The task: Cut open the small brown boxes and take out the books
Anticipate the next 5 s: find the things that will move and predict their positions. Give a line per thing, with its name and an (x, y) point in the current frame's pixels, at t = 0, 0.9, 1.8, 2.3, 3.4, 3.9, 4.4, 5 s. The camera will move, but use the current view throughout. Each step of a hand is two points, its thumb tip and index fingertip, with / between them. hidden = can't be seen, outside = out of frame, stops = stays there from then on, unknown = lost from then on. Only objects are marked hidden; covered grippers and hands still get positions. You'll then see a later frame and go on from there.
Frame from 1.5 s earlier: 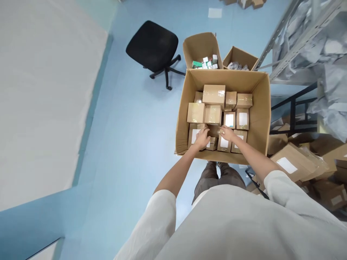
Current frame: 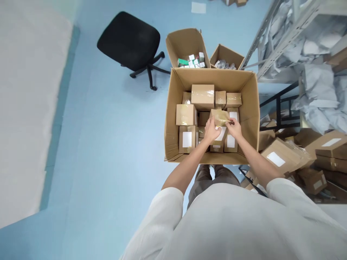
small brown box with white label: (219, 124) (312, 189) (313, 249) outside outside (340, 256) (321, 244) (321, 231)
left hand: (219, 129)/(216, 115) (289, 188)/(327, 174) (302, 244)/(306, 229) (326, 253)/(330, 239) (339, 250)/outside (337, 249)/(341, 229) (310, 238)/(321, 232) (318, 238)/(317, 218)
right hand: (226, 123)/(227, 120) (327, 204)/(334, 196) outside/(314, 259) outside outside outside outside/(319, 253) (318, 247)/(318, 237)

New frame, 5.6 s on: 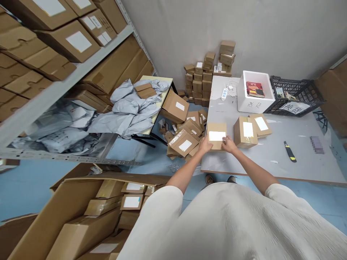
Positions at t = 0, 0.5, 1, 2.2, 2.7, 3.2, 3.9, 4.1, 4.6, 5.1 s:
brown box with green-marked white label: (246, 131) (246, 131) (250, 128) (241, 130) (235, 131) (234, 131) (230, 130) stops
slim brown box with white labels: (261, 126) (261, 126) (261, 126) (261, 126) (261, 126) (261, 126) (276, 121) (281, 118) (282, 124) (287, 131)
left hand: (213, 144)/(210, 134) (215, 140)/(214, 131) (242, 141)/(244, 132) (234, 138)/(233, 129) (225, 147)/(227, 135) (228, 143)/(228, 135) (259, 140)/(260, 133) (263, 140)/(262, 132) (260, 146)/(257, 137) (264, 149)/(262, 142)
right hand: (224, 144)/(222, 139) (228, 140)/(225, 136) (249, 138)/(248, 134) (244, 142)/(245, 134) (242, 142)/(240, 134) unknown

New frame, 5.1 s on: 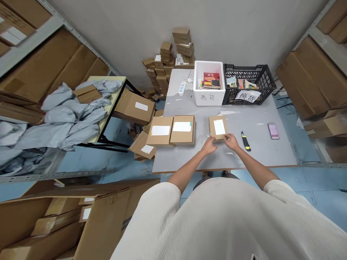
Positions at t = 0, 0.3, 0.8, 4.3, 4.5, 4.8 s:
slim brown box with white labels: (218, 128) (221, 130) (224, 130) (224, 136) (225, 132) (227, 133)
left hand: (216, 146)/(216, 138) (222, 147)/(223, 141) (217, 134)/(217, 127) unknown
right hand: (225, 140)/(223, 136) (230, 140)/(228, 135) (232, 138)/(232, 133) (232, 137)/(235, 128) (237, 129)/(239, 127) (237, 135)/(238, 133)

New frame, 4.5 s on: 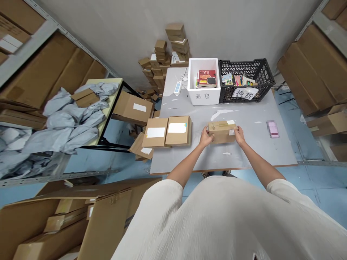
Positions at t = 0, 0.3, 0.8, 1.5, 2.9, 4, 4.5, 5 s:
black and yellow utility knife: (244, 140) (244, 140) (244, 140) (244, 140) hidden (240, 139) (246, 128) (221, 131)
left hand: (214, 134)/(208, 127) (213, 138)/(211, 131) (220, 135)/(219, 128) (215, 131)/(216, 124) (210, 137)/(210, 130) (209, 138)/(208, 131) (211, 137)/(209, 131) (210, 139)/(212, 136)
right hand: (234, 129)/(237, 126) (234, 134)/(236, 132) (234, 128)/(231, 128) (227, 127)/(228, 122) (230, 134)/(232, 128) (240, 144)/(242, 140) (246, 131)/(245, 130) (223, 132)/(220, 131)

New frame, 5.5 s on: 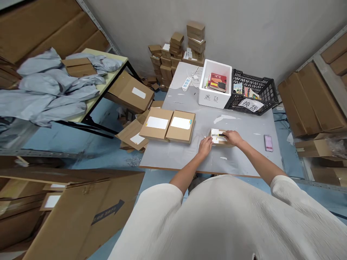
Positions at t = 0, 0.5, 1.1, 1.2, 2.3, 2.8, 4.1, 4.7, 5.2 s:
black and yellow utility knife: (223, 135) (224, 134) (234, 135) (235, 137) (244, 140) (246, 142) (246, 147) stops
left hand: (212, 142)/(214, 139) (212, 142)/(214, 139) (211, 142)/(213, 141) (211, 142)/(213, 141) (224, 144)/(226, 138) (224, 145)/(226, 137) (229, 147)/(231, 140) (229, 148)/(231, 141) (227, 140)/(231, 134)
right hand: (225, 136)/(222, 136) (226, 137)/(223, 136) (236, 138)/(233, 137) (238, 138)/(235, 138) (243, 142)/(240, 141) (243, 146)/(243, 147) (242, 148)/(242, 150) (240, 146)/(241, 148) (243, 147)/(240, 144)

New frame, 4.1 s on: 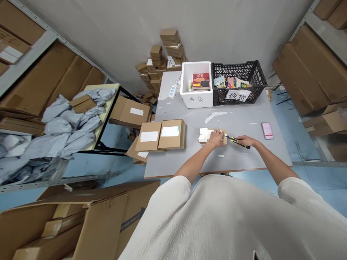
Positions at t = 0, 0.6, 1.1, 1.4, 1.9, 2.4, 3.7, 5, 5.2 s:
black and yellow utility knife: (237, 141) (235, 140) (236, 139) (234, 140) (234, 140) (234, 139) (221, 136) (232, 134) (234, 134)
left hand: (222, 144)/(223, 136) (223, 145)/(224, 137) (219, 137)/(222, 130) (219, 136)/(221, 130) (219, 136)/(220, 130) (218, 137)/(219, 131) (207, 139)/(209, 135) (217, 144)/(219, 137) (217, 145)/(219, 137)
right hand: (235, 142)/(237, 144) (233, 141)/(235, 142) (236, 141)/(233, 139) (236, 143)/(233, 138) (236, 142)/(233, 137) (235, 142)/(232, 137) (220, 140)/(220, 138) (232, 135)/(233, 138) (235, 136)/(236, 137)

